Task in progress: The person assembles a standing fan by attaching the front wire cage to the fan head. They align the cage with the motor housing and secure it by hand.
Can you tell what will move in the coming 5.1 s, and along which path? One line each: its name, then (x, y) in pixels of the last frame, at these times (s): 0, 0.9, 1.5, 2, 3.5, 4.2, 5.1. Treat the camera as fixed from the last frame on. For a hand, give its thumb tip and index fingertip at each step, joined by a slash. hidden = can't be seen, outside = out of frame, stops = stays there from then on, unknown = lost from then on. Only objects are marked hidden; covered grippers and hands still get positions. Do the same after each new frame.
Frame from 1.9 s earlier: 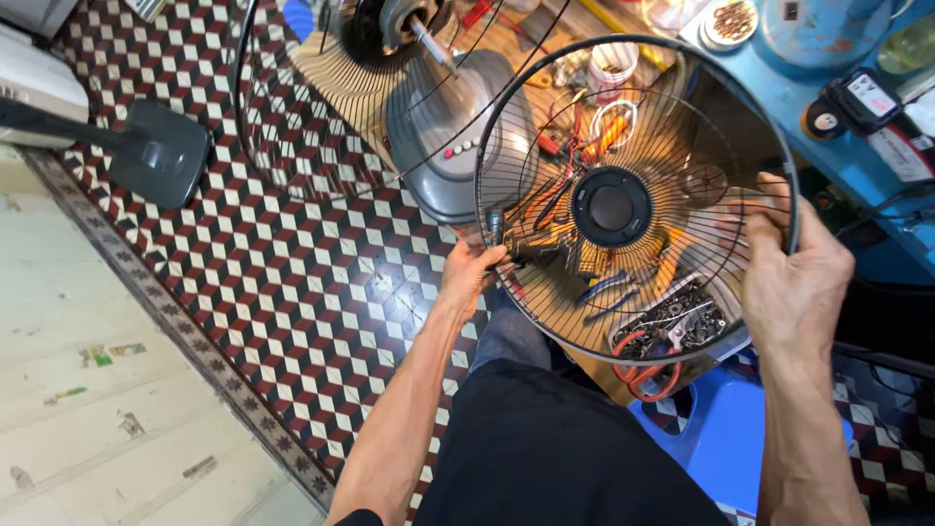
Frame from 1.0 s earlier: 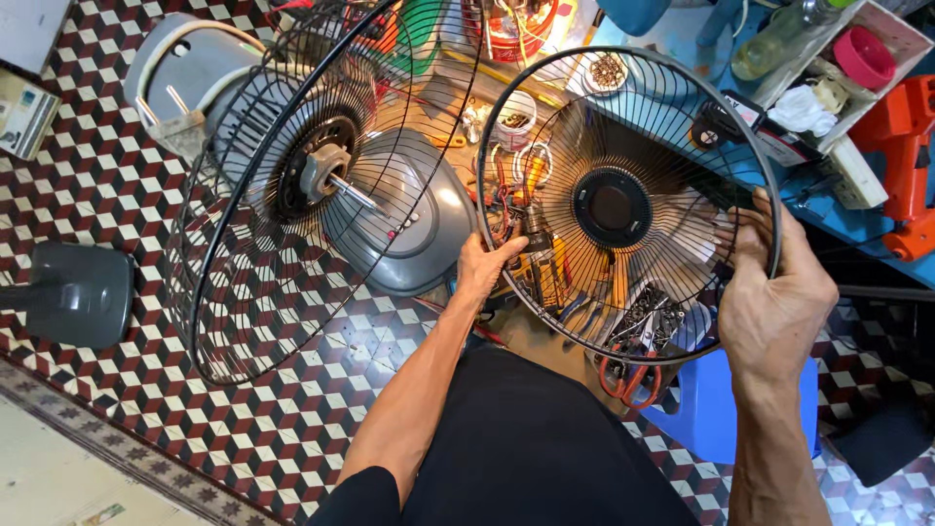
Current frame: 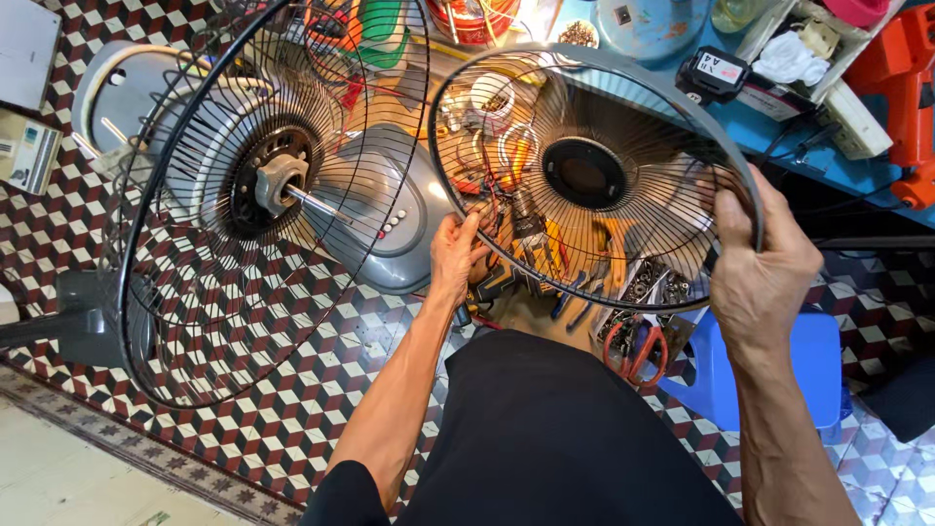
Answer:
round black wire front fan cage: (587, 174) (621, 223) (623, 216) (637, 213) (646, 276) (599, 304) (592, 341)
left hand: (475, 209)/(480, 212) (544, 282)/(543, 284) (569, 320)/(568, 311) (542, 305)/(538, 286) (518, 351)/(526, 328) (491, 323)/(496, 284) (583, 399)/(586, 290)
right hand: (722, 195)/(739, 159) (757, 299)/(775, 278) (763, 310)/(778, 281) (756, 322)/(775, 288) (702, 367)/(694, 352) (704, 363)/(695, 345) (648, 395)/(643, 372)

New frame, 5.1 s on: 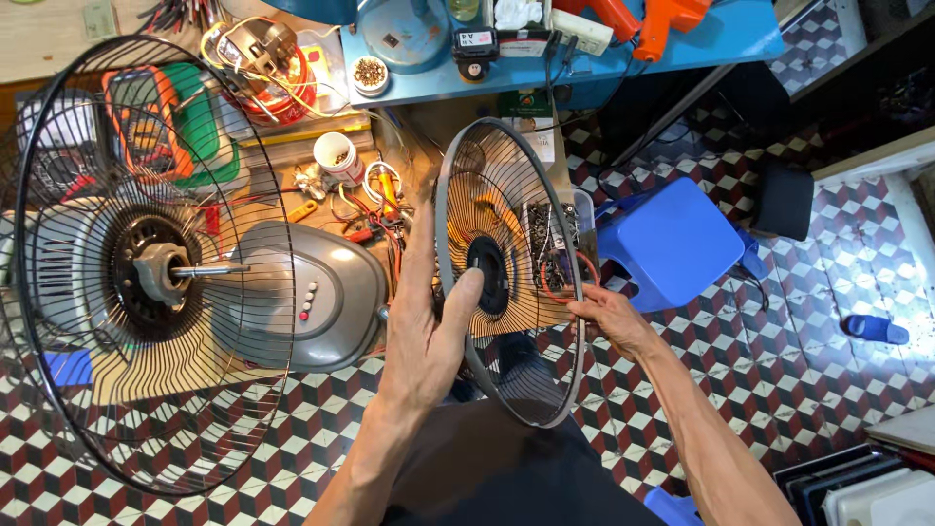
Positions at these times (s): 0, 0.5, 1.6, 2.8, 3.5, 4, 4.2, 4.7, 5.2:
round black wire front fan cage: (489, 276) (478, 271) (507, 248) (385, 216) (344, 458) outside outside outside outside
left hand: (468, 279)/(426, 208) (435, 256)/(401, 200) (326, 229)/(358, 218) (273, 352)/(300, 331) (262, 481)/(261, 478) outside outside outside outside
right hand: (571, 305)/(560, 293) (566, 305)/(554, 294) (529, 309)/(524, 323) (451, 112)/(449, 129) unknown

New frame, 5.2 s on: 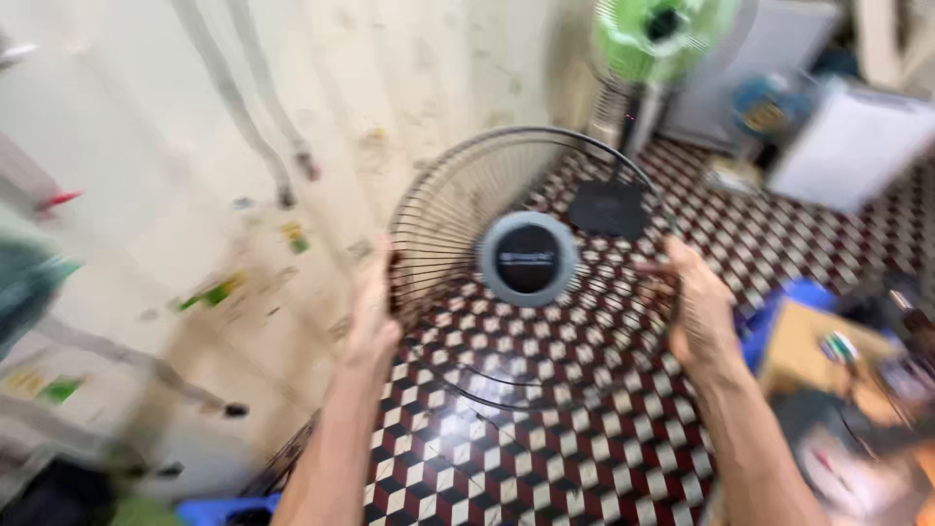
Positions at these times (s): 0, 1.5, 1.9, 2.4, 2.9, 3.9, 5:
round black wire front fan cage: (527, 259) outside outside outside outside outside outside
left hand: (375, 239)/(394, 255) (893, 439)/(899, 417) (930, 441)/(928, 409) outside (929, 384)/(922, 364) outside/(713, 515) outside
right hand: (675, 240)/(657, 240) outside outside outside outside outside outside

